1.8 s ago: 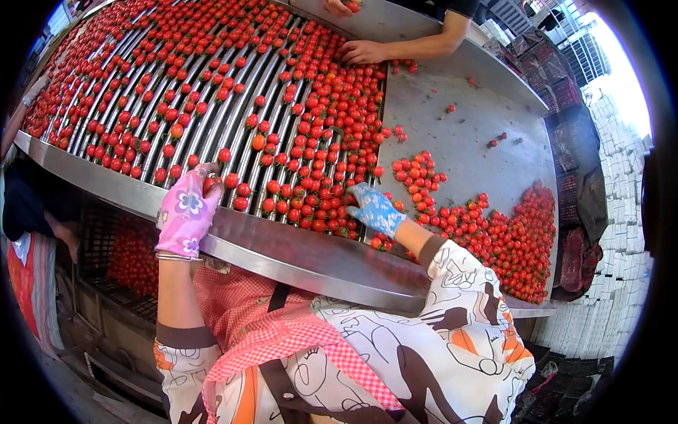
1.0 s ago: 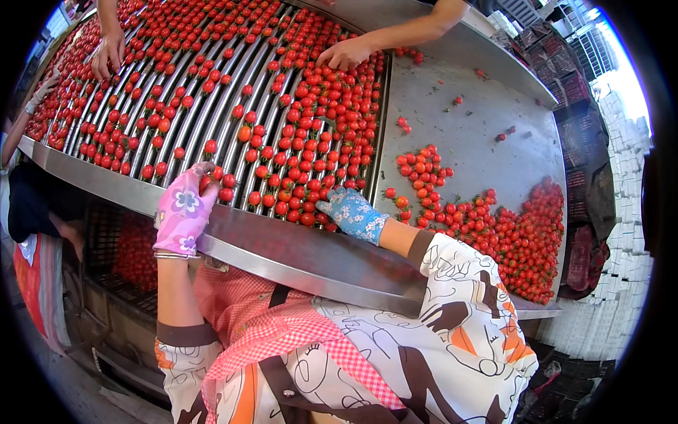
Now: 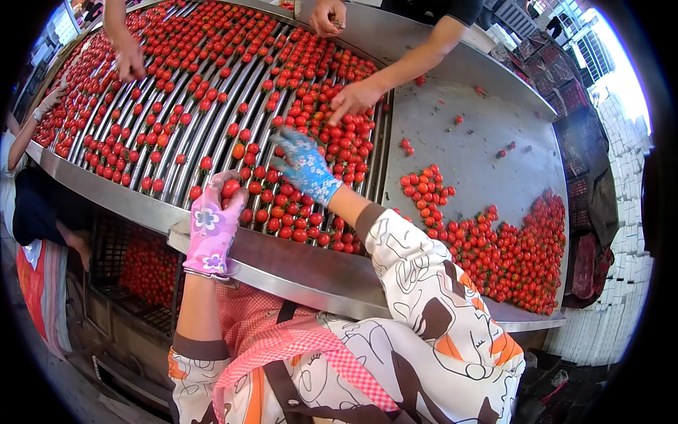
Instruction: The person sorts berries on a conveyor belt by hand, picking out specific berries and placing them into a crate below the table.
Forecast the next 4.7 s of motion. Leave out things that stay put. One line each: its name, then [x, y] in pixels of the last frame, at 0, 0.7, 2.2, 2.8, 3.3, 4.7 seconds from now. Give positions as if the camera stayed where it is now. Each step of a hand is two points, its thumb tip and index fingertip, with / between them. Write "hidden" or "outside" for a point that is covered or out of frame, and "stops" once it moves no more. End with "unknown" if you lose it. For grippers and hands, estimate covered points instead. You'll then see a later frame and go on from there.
handful of red cherry tomatoes: [230, 189] [231, 193] [254, 213] [267, 213] [254, 209] [253, 221]
left hand: [243, 191]/[235, 176] [242, 194]/[238, 177] [254, 183]/[261, 186] [267, 183]/[274, 185] [240, 185]/[258, 183] [237, 213]/[245, 199]
right hand: [273, 161]/[275, 139] [305, 137]/[306, 124] [376, 161]/[384, 145] [323, 146]/[325, 131] [289, 215]/[282, 181] [263, 206]/[256, 188]

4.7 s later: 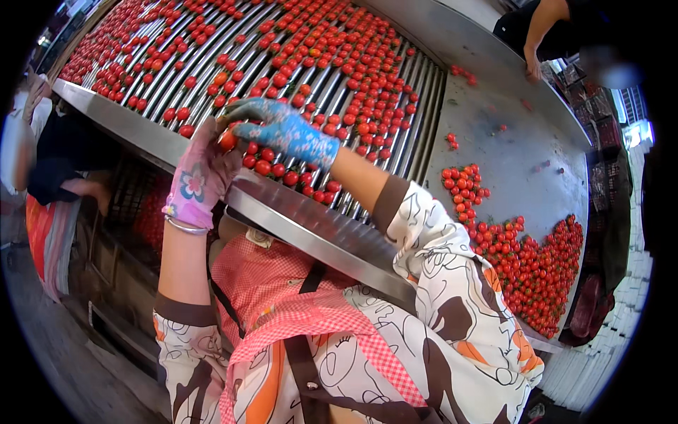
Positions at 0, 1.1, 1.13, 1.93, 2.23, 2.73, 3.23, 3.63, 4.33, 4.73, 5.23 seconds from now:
handful of red cherry tomatoes: [226, 143] [255, 166] [255, 167] [268, 177] [267, 179] [266, 183] [182, 230] hidden hidden hidden hidden
left hand: [208, 128]/[225, 120] [264, 154]/[264, 146] [264, 155]/[265, 147] [278, 166]/[279, 157] [288, 165]/[289, 157] [274, 169]/[273, 156] [174, 217]/[178, 212] [243, 164]/[232, 144] [351, 192]/[345, 177] [355, 188]/[350, 170] [359, 194]/[358, 176]
right hand: [240, 128]/[240, 113] [376, 97]/[384, 83] [382, 98]/[391, 86] [378, 75]/[387, 61] [419, 114]/[433, 104] [378, 169]/[378, 142] [440, 194]/[443, 176] [463, 230]/[471, 196] [411, 174]/[410, 160] [389, 129]/[396, 121] [399, 201]/[392, 187]

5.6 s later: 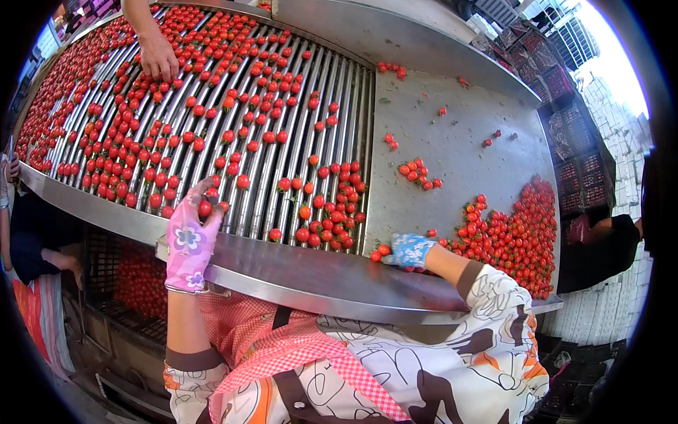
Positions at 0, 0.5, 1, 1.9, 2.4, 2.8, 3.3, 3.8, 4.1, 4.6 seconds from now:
small handful of red cherry tomatoes: [207, 207] [208, 208] [216, 208] [237, 212] [248, 213] [253, 215] [261, 218] [270, 216] [286, 216] [244, 239]
red cherry tomato: hidden hidden hidden hidden [336, 198] [344, 206] [321, 197] hidden hidden hidden
left hand: [218, 208]/[209, 181] [218, 209]/[211, 182] [222, 208]/[216, 181] [247, 212]/[238, 185] [257, 213]/[248, 188] [263, 215]/[255, 191] [272, 218]/[263, 193] [277, 212]/[267, 193] [282, 201]/[285, 194] [218, 234]/[240, 215]
right hand: [384, 262]/[396, 260] [343, 217]/[334, 183] [328, 163]/[331, 146] [358, 212]/[356, 207] [329, 203]/[328, 196] [335, 191]/[325, 192] [325, 196]/[321, 189] [323, 188]/[322, 172] [315, 189]/[312, 171] [322, 242]/[308, 227]

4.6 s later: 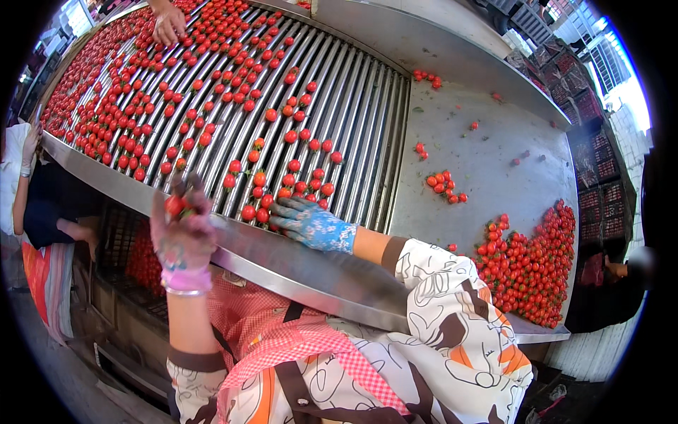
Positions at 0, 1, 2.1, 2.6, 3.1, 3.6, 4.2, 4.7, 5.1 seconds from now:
red cherry tomato: hidden hidden hidden hidden [385, 195] [317, 204] [306, 202] [312, 203] [313, 203]
left hand: [155, 198]/[172, 179] [119, 251]/[112, 240] [307, 238]/[307, 202] [314, 234]/[311, 201] [318, 220]/[315, 198] [323, 213]/[311, 181] [323, 205]/[314, 188] [326, 206]/[319, 186] [332, 204]/[321, 187]
right hand: [286, 233]/[270, 213] [375, 156]/[386, 133] [486, 272]/[506, 267] [387, 176]/[378, 170] [382, 202]/[383, 192] [329, 203]/[324, 191] [371, 214]/[362, 206] [374, 241]/[368, 232] [380, 227]/[377, 216]

